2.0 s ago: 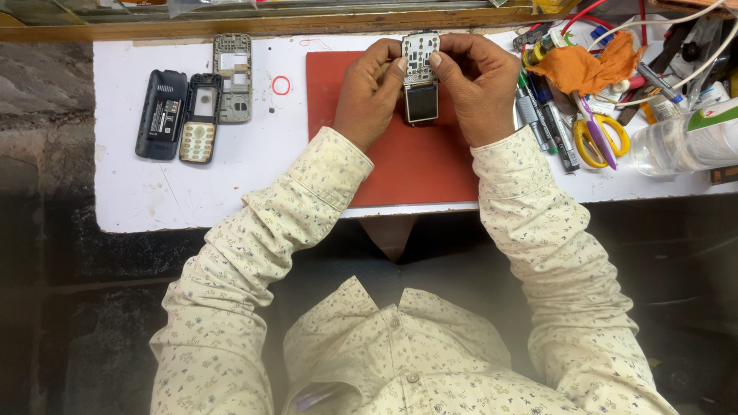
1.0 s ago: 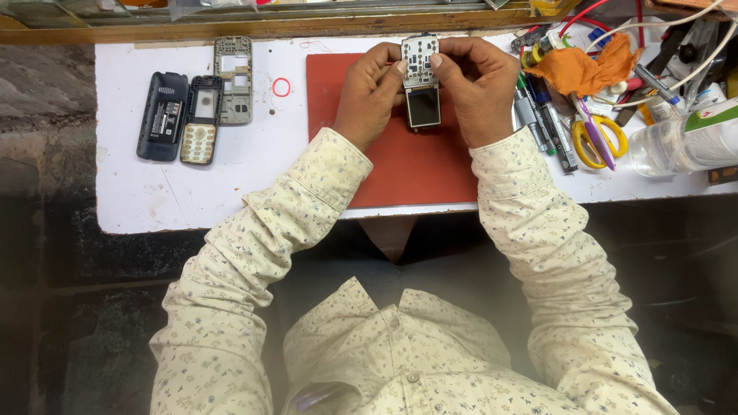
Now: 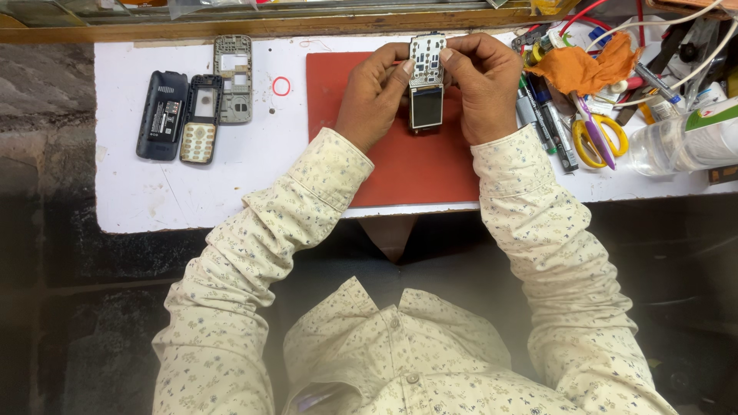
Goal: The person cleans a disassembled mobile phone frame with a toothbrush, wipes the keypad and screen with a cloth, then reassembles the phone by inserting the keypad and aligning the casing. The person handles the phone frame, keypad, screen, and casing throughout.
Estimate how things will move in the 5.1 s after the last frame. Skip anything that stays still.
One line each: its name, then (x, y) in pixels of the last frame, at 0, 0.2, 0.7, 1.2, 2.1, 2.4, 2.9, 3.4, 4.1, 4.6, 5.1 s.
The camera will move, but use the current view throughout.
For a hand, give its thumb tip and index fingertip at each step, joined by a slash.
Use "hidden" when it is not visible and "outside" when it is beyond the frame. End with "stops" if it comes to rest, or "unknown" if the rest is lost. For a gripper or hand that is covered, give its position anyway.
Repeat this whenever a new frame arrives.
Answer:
left hand: (410, 61)/(425, 58) (408, 60)/(421, 58) (408, 62)/(422, 59) (406, 61)/(416, 54) (402, 59)/(410, 55) (401, 58)/(409, 54) (405, 62)/(412, 58) stops
right hand: (445, 52)/(444, 50) (443, 54)/(441, 49) (441, 54)/(441, 50) (440, 55)/(442, 49) (430, 64)/(437, 35) (429, 65)/(431, 55) (433, 60)/(465, 32) (430, 60)/(472, 30) (428, 61)/(444, 35) (429, 63)/(451, 39) (433, 61)/(452, 42)

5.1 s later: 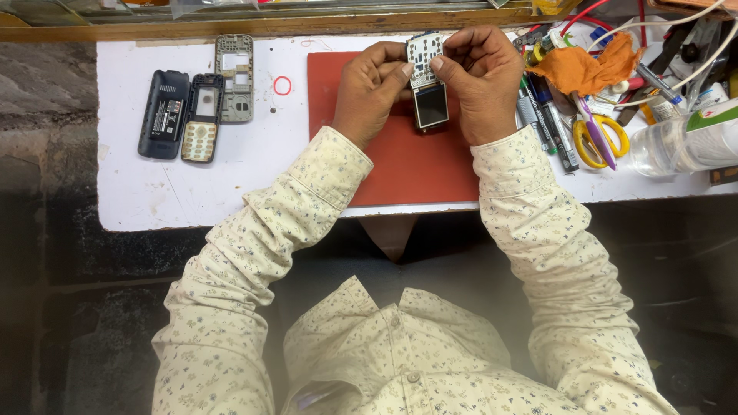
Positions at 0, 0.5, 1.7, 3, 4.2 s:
right hand: (434, 61)/(453, 42) (432, 62)/(450, 43) (439, 58)/(443, 52) (432, 62)/(441, 56) (431, 61)/(442, 58)

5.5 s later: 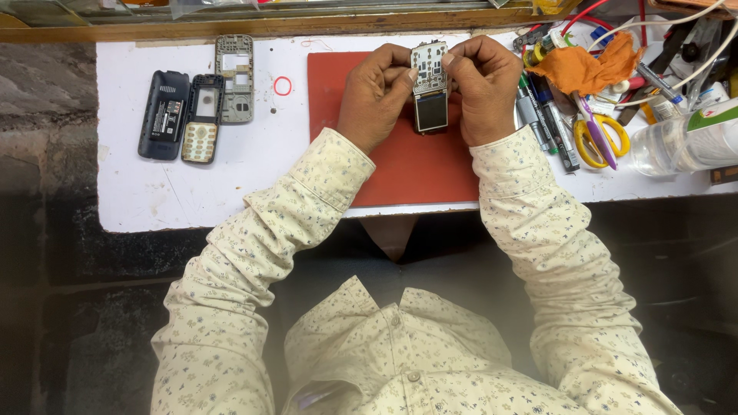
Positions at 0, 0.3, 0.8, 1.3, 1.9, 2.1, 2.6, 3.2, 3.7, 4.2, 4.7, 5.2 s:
phone circuit board with screen: (430, 88) (431, 87) (431, 86) (430, 86) (431, 87) (431, 87) (431, 86) (432, 88) (428, 92) (425, 95) (415, 99) (413, 91)
left hand: (415, 70)/(420, 66) (416, 70)/(421, 67) (415, 68)/(419, 65) (415, 68)/(419, 66) (418, 70)/(421, 67) (417, 68)/(420, 66) (416, 67)/(418, 66) (418, 72)/(422, 69) (425, 67)/(418, 64) (418, 63)/(409, 72) (418, 58)/(412, 64) (401, 47)/(397, 56)
right hand: (449, 58)/(447, 61) (448, 58)/(447, 61) (445, 56)/(446, 60) (446, 55)/(448, 54) (446, 47)/(441, 48) (456, 45)/(442, 43) (433, 55)/(435, 51) (439, 54)/(438, 59) (433, 61)/(431, 59) (427, 67)/(426, 62) (416, 73)/(413, 61) (415, 78)/(412, 76)

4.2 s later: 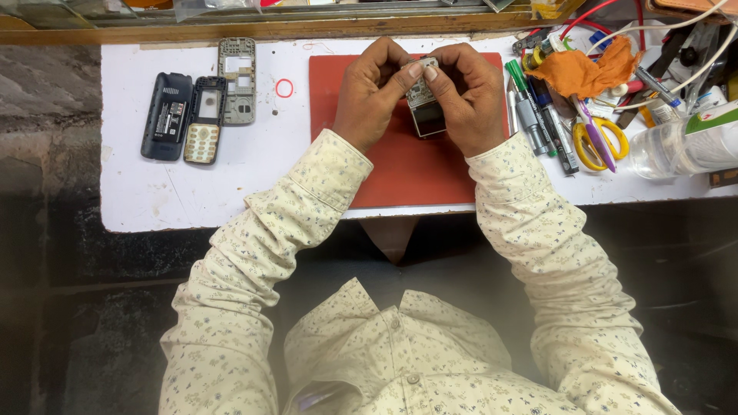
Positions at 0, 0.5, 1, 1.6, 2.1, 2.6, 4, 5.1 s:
left hand: (419, 66)/(410, 75) (419, 61)/(413, 67) (402, 50)/(399, 60) (405, 51)/(399, 56) (428, 84)/(420, 43) (427, 85)/(424, 43) (415, 69)/(405, 80) (412, 65)/(403, 74)
right hand: (427, 70)/(426, 65) (417, 76)/(414, 64) (416, 81)/(413, 79) (417, 80)/(415, 84) (428, 76)/(423, 76) (432, 75)/(425, 75) (430, 73)/(426, 74) (417, 88)/(415, 91)

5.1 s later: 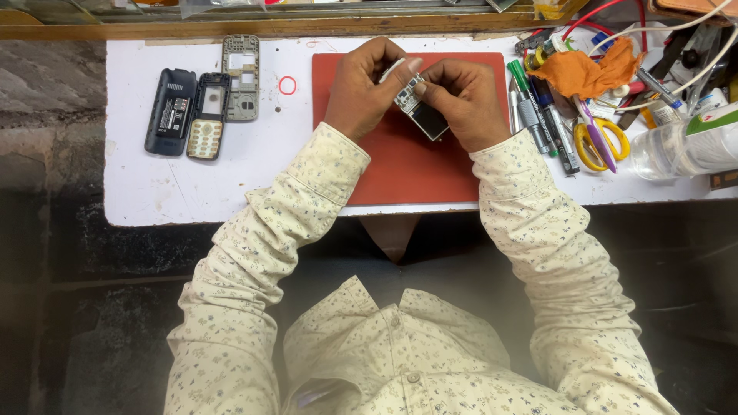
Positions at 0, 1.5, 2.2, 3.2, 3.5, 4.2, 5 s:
phone circuit board with screen: (415, 100) (423, 91) (428, 97) (429, 99) (418, 77) stops
left hand: (415, 64)/(405, 73) (416, 66)/(417, 54) (424, 80)/(429, 63) (426, 83)/(432, 60) (404, 55)/(404, 38) (395, 50)/(393, 42) (389, 38)/(389, 38)
right hand: (419, 87)/(417, 90) (436, 78)/(427, 81) (429, 94)/(430, 85) (418, 100)/(419, 82) (408, 96)/(431, 55) (403, 95)/(404, 63) (404, 90)/(410, 62)

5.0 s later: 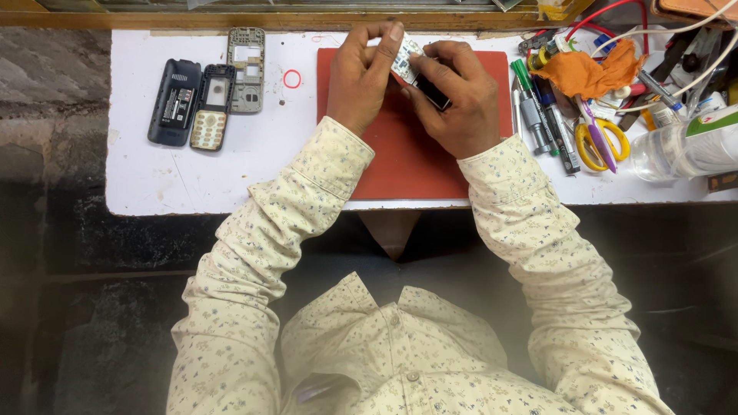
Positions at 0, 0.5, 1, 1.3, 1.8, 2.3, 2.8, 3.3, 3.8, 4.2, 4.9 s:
phone circuit board with screen: (420, 73) (421, 65) (422, 63) (423, 63) (423, 63) (422, 63) (426, 61) (449, 60) (449, 67) (454, 59) (424, 87)
black phone front casing with keypad: (213, 108) (213, 108) (213, 108) (217, 104) (221, 100) (186, 86) stops
grey phone inner frame: (246, 70) (246, 70) (246, 70) (246, 70) (246, 70) (246, 70) (255, 69) (355, 104) (376, 106) stops
left hand: (394, 35)/(394, 35) outside (297, 132)/(253, 109) (249, 125)/(207, 111) (223, 110)/(219, 114) (204, 86)/(176, 78) (270, 94)/(229, 73) (343, 122)/(320, 86) (362, 138)/(339, 93) (382, 150)/(346, 96) (411, 141)/(404, 115)
right hand: (407, 87)/(414, 59) (412, 86)/(419, 56) (413, 82)/(422, 48) (413, 83)/(426, 42) (413, 83)/(427, 41) (412, 83)/(426, 43) (413, 80)/(431, 36) (435, 77)/(461, 33) (436, 83)/(461, 41) (443, 72)/(471, 31) (404, 91)/(464, 43)

